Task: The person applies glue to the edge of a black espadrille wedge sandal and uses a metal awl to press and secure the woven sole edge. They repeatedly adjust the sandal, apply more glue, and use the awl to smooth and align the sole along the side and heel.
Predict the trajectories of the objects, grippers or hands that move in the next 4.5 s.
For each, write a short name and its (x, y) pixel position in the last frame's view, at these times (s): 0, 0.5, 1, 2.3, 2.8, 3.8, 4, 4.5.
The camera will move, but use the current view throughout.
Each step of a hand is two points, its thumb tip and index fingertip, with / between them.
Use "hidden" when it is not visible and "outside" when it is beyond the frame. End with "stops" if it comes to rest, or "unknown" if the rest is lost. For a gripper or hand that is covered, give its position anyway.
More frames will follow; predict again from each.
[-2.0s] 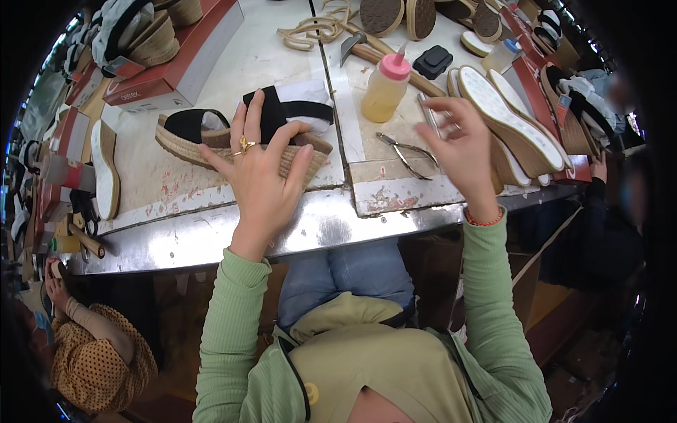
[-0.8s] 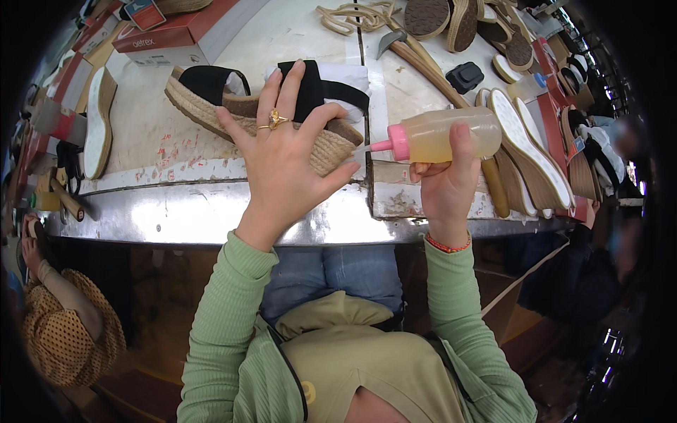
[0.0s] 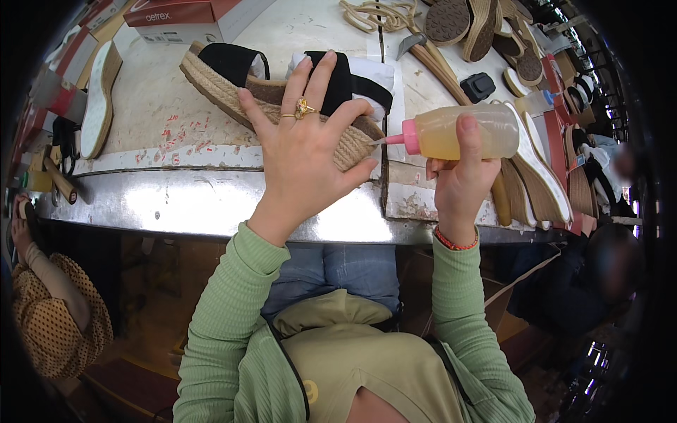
glue bottle with pink cap: (459, 133) (459, 133) (458, 134) (447, 137) (426, 71) (451, 81) stops
metal awl: (470, 140) (470, 140) (470, 140) (470, 140) (470, 140) (454, 141) (480, 145) (470, 166)
right hand: (466, 114)/(450, 117) (463, 115)/(451, 116) (462, 114)/(450, 117) (476, 111)/(434, 118) (458, 82)/(425, 55) (465, 165)/(474, 146) (472, 168)/(477, 150) (422, 164)/(428, 154)

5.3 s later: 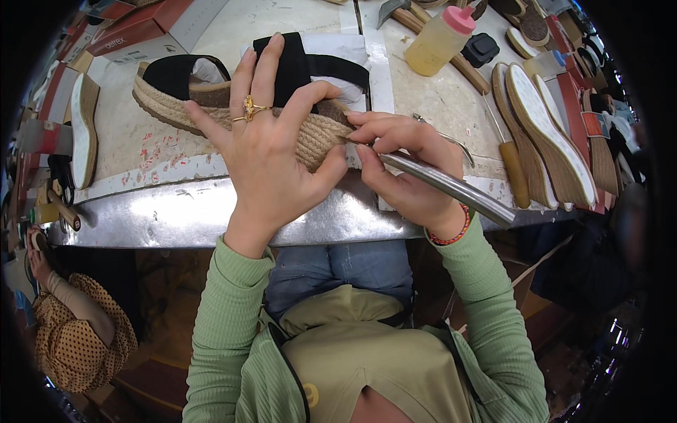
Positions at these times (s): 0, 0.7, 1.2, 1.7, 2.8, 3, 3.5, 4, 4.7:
metal awl: (434, 179) (444, 157) (442, 153) (401, 51) (434, 97) (428, 88) (431, 95) (431, 99) (432, 101)
right hand: (360, 152)/(379, 142) (366, 142)/(386, 134) (361, 141)/(381, 129) (350, 94)/(361, 62) (361, 118)/(381, 92) (364, 111)/(382, 88) (365, 118)/(382, 91) (367, 117)/(383, 97) (371, 112)/(393, 95)

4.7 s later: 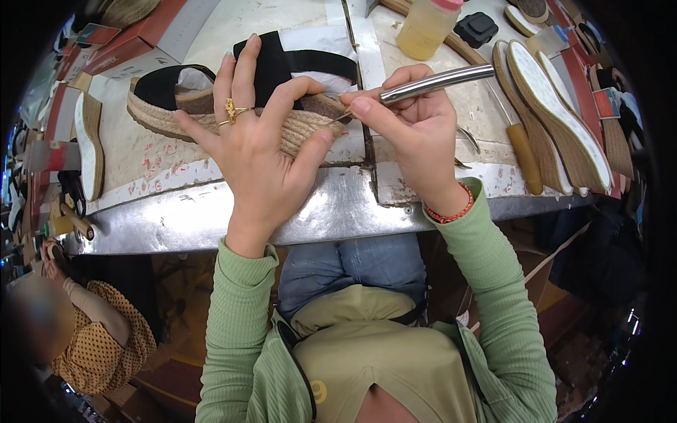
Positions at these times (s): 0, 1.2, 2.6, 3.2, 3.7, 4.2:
metal awl: (425, 85) (432, 59) (443, 136) (446, 136) (426, 138) (427, 126)
left hand: (333, 128)/(313, 89) (339, 142)/(312, 90) (205, 188)/(194, 174) (303, 165)/(287, 131) (328, 139)/(322, 84) (332, 133)/(325, 93)
right hand: (361, 102)/(383, 82) (365, 72)/(387, 58) (367, 159)/(384, 131) (403, 124)/(415, 114) (368, 129)/(392, 116) (367, 117)/(394, 108)

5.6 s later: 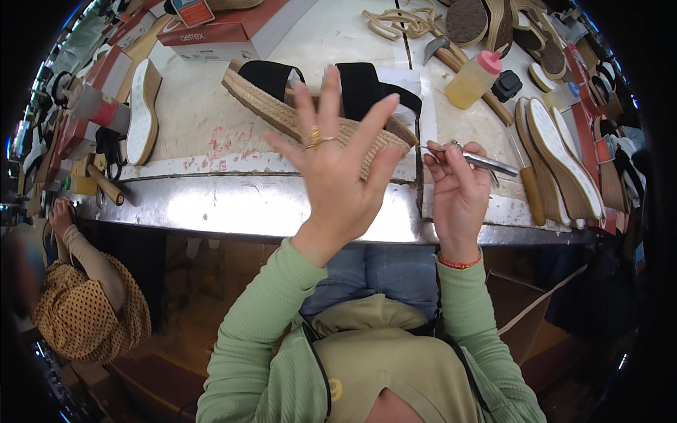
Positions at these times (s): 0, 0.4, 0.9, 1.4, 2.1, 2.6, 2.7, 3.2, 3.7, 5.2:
black espadrille wedge sandal: (323, 116) (312, 117) stops
metal awl: (476, 160) (404, 74) (390, 79) (386, 86) (388, 69) (347, 62) (348, 63) (351, 65) (355, 63) (344, 59)
left hand: (388, 148)/(384, 115) (291, 116)/(251, 70) (294, 116)/(248, 69) (299, 112)/(248, 67) (298, 114)/(252, 71) (289, 116)/(246, 71) stops
right hand: (454, 151)/(464, 142) (341, 103)/(360, 76) (323, 101)/(334, 89) (322, 101)/(335, 94) (324, 95)/(339, 87) (317, 84)/(331, 60) (317, 91)/(328, 67) (317, 96)/(327, 72) (318, 89)/(332, 66) (312, 86)/(324, 54)

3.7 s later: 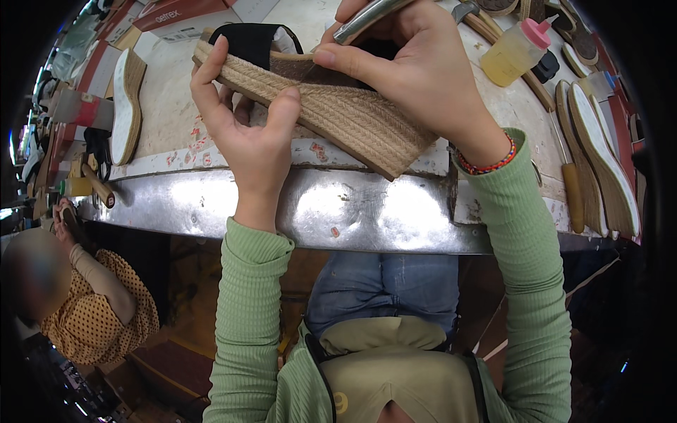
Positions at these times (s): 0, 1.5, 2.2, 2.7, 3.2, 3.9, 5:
black espadrille wedge sandal: (314, 93) (312, 94) (315, 93) (323, 91) (333, 85) (351, 3) (327, 130)
metal awl: (368, 17) (351, 12) (366, 4) outside (535, 179) (539, 172) (495, 161)
left hand: (291, 88)/(222, 41) (288, 90)/(219, 41) (285, 87)/(219, 45) (280, 87)/(222, 52) (309, 140)/(302, 113) (369, 135)/outside (342, 211)/(267, 167)
right hand: (317, 54)/(335, 22) (308, 50)/(322, 7) (319, 43)/(335, 9) outside (492, 176)/(513, 163) (496, 166)/(513, 155) (438, 173)/(462, 148)

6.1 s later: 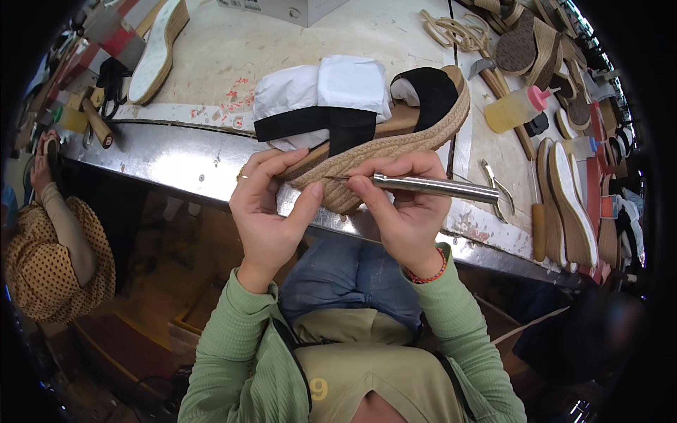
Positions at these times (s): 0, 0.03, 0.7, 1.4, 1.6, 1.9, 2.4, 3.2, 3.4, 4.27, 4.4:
black espadrille wedge sandal: (362, 137) (362, 138) (358, 130) (358, 129) (358, 130) (356, 130) (355, 129) (351, 106) (355, 80) (385, 91) (385, 91)
metal awl: (423, 185) (423, 186) (429, 128) (428, 139) (426, 146) (426, 148) (439, 133) (443, 132) (477, 140) (533, 172) (533, 172)
left hand: (318, 186)/(303, 149) (318, 185)/(303, 148) (314, 177)/(303, 143) (315, 174)/(303, 147) (316, 174)/(304, 146) (318, 175)/(303, 147) (310, 172)/(298, 144) (347, 189)/(307, 133) (366, 169)/(326, 114) (330, 153)/(323, 117) (336, 161)/(330, 137)
right hand: (355, 187)/(387, 167) (355, 186)/(387, 166) (351, 144)/(380, 118) (351, 151)/(383, 128) (350, 154)/(382, 130) (349, 156)/(380, 132) (370, 145)/(400, 119) (420, 170)/(426, 142) (468, 178)/(471, 147) (537, 225)/(552, 199) (519, 234)/(535, 191)

